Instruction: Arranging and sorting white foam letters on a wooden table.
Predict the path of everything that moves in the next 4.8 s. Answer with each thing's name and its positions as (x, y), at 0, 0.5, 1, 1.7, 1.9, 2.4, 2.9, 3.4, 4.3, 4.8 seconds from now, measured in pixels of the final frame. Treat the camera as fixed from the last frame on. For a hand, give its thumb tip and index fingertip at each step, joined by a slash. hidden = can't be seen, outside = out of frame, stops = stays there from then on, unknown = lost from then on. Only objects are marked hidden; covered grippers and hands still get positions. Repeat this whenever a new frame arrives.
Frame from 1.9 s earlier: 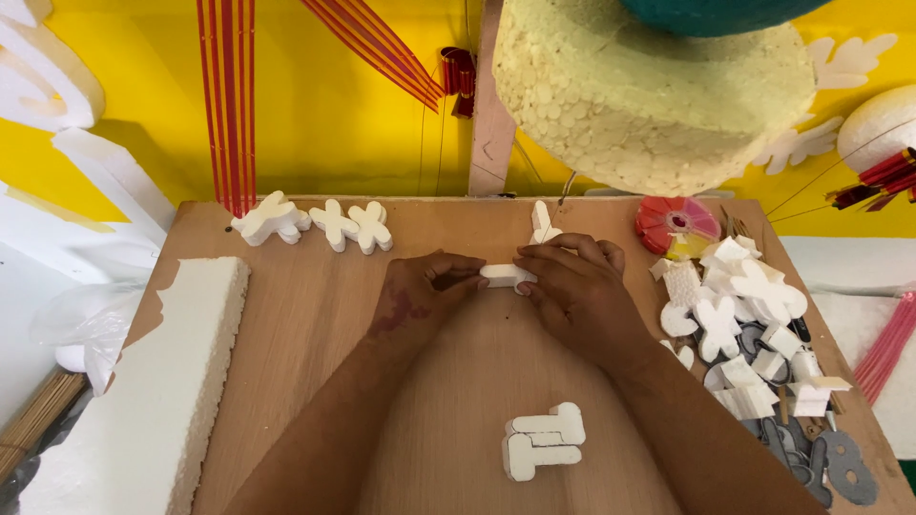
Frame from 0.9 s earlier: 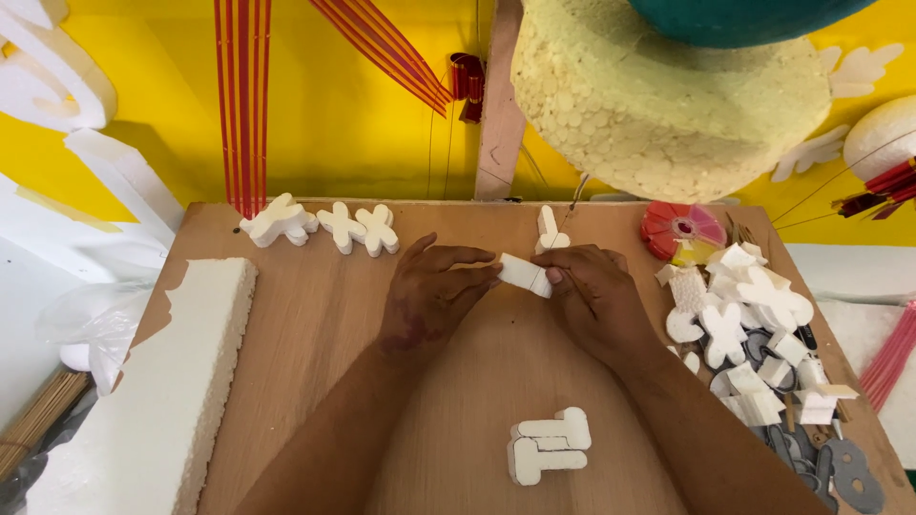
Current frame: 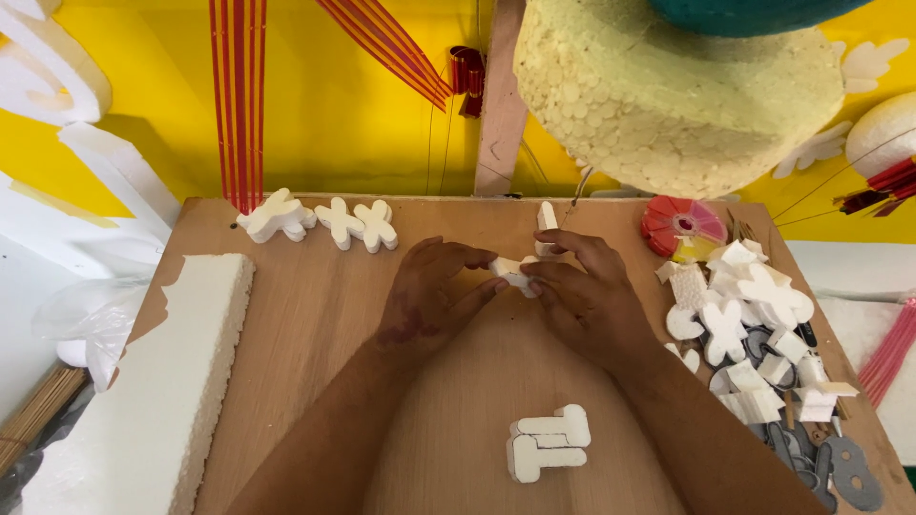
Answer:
white foam numeral 1: (514, 273) (516, 268) (489, 228) (507, 214) (512, 212) stops
thin white foam letter X: (683, 356) (683, 356) (683, 356) (683, 356) (683, 356) (683, 356) hidden hidden (703, 364) (778, 253)
left hand: (494, 280)/(494, 255) (493, 284)/(492, 257) (472, 263)/(479, 239) (500, 249)/(508, 227) (501, 252)/(509, 218) (500, 260)/(503, 212) (433, 227)/(457, 234) (640, 491)/(667, 439) (689, 385)/(677, 356) (736, 438)/(705, 364)
right hand: (539, 283)/(526, 269) (543, 280)/(535, 276) (572, 255)/(567, 235) (552, 275)/(543, 227) (550, 277)/(542, 229) (546, 280)/(544, 227) (690, 213)/(644, 208) (785, 215)/(713, 204) (785, 174)/(762, 182) (802, 240)/(784, 219)

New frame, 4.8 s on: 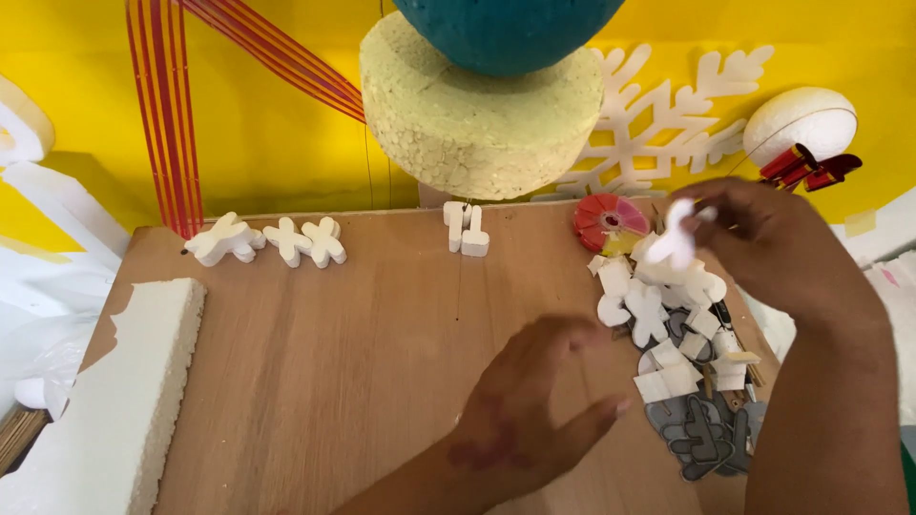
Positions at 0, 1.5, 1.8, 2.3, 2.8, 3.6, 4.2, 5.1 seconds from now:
white foam block with two outlined numerals: (465, 417) (465, 417) (465, 428) (446, 377) (447, 364) (439, 347) stops
thin white foam letter X: (673, 237) (625, 244) stops
left hand: (623, 398)/(600, 338) (428, 417)/(434, 383) (453, 483)/(452, 389) (423, 383)/(427, 361) (453, 400)/(431, 337) (442, 380)/(425, 327) stops
right hand: (690, 225)/(677, 207) (600, 325)/(574, 327) (509, 467)/(480, 419) (483, 419)/(480, 370) (484, 409)/(484, 366) (475, 395)/(474, 330) stops

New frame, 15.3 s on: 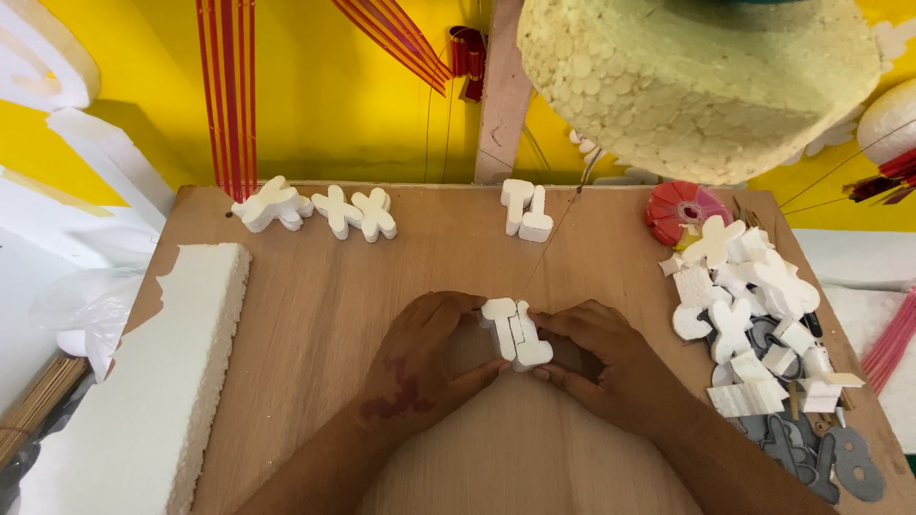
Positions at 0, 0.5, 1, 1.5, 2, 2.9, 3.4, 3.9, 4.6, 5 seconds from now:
white foam block with two outlined numerals: (515, 335) (515, 334) (515, 335) (515, 337) (511, 360) (525, 389) (546, 390) (558, 390) (528, 358) (512, 335)
thin foam offcut sliver: hidden hidden hidden hidden (520, 317) (537, 346) (645, 269) (664, 285) stops
left hand: (503, 364)/(481, 307) (507, 363)/(482, 307) (504, 365)/(485, 308) (502, 366)/(480, 311) (490, 388)/(484, 329) (499, 409)/(518, 342) (518, 414)/(527, 379) (523, 411)/(543, 406) (527, 414)/(507, 317) (512, 388)/(494, 297)
right hand: (534, 376)/(529, 318) (534, 376)/(527, 319) (534, 377)/(526, 318) (534, 376)/(527, 321) (556, 374)/(549, 351) (555, 359)/(548, 346) (664, 284)/(654, 278) (592, 433)/(555, 366) (552, 383)/(541, 348) (548, 355)/(546, 344)

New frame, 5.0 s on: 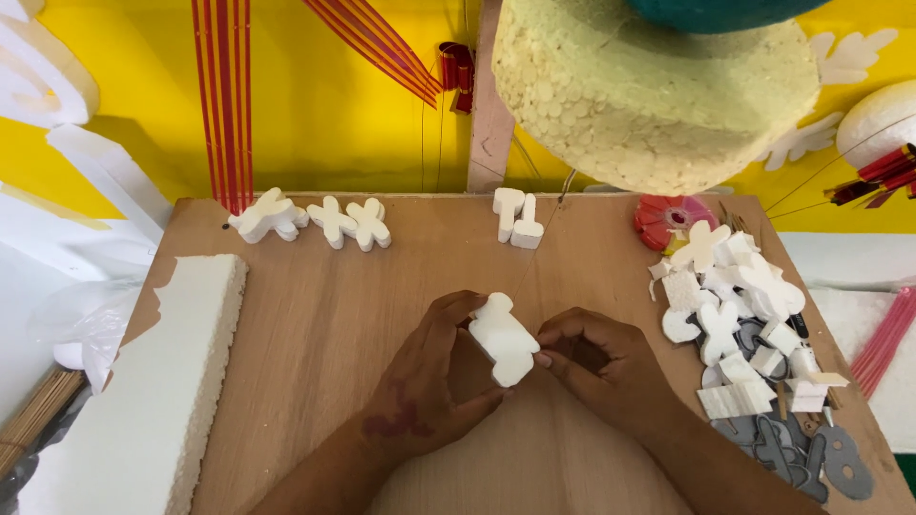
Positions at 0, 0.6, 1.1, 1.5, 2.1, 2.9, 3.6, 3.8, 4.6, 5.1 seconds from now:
white foam block with two outlined numerals: (504, 339) (503, 335) (487, 325) (457, 355) (546, 384) (552, 321) (552, 303) (553, 296) (547, 299) (546, 299)
left hand: (505, 391)/(484, 302) (503, 390)/(484, 300) (484, 375)/(464, 295) (423, 385)/(461, 326) (510, 419)/(505, 362) (487, 363)/(502, 339) (489, 380)/(507, 353) stops
right hand: (539, 358)/(537, 348) (547, 351)/(538, 341) (551, 344)/(538, 308) (541, 391)/(543, 348) (575, 380)/(543, 351) (568, 327)/(567, 292) (559, 323)/(571, 287) (562, 318)/(572, 283) (556, 321)/(563, 283) (554, 321)/(562, 283)

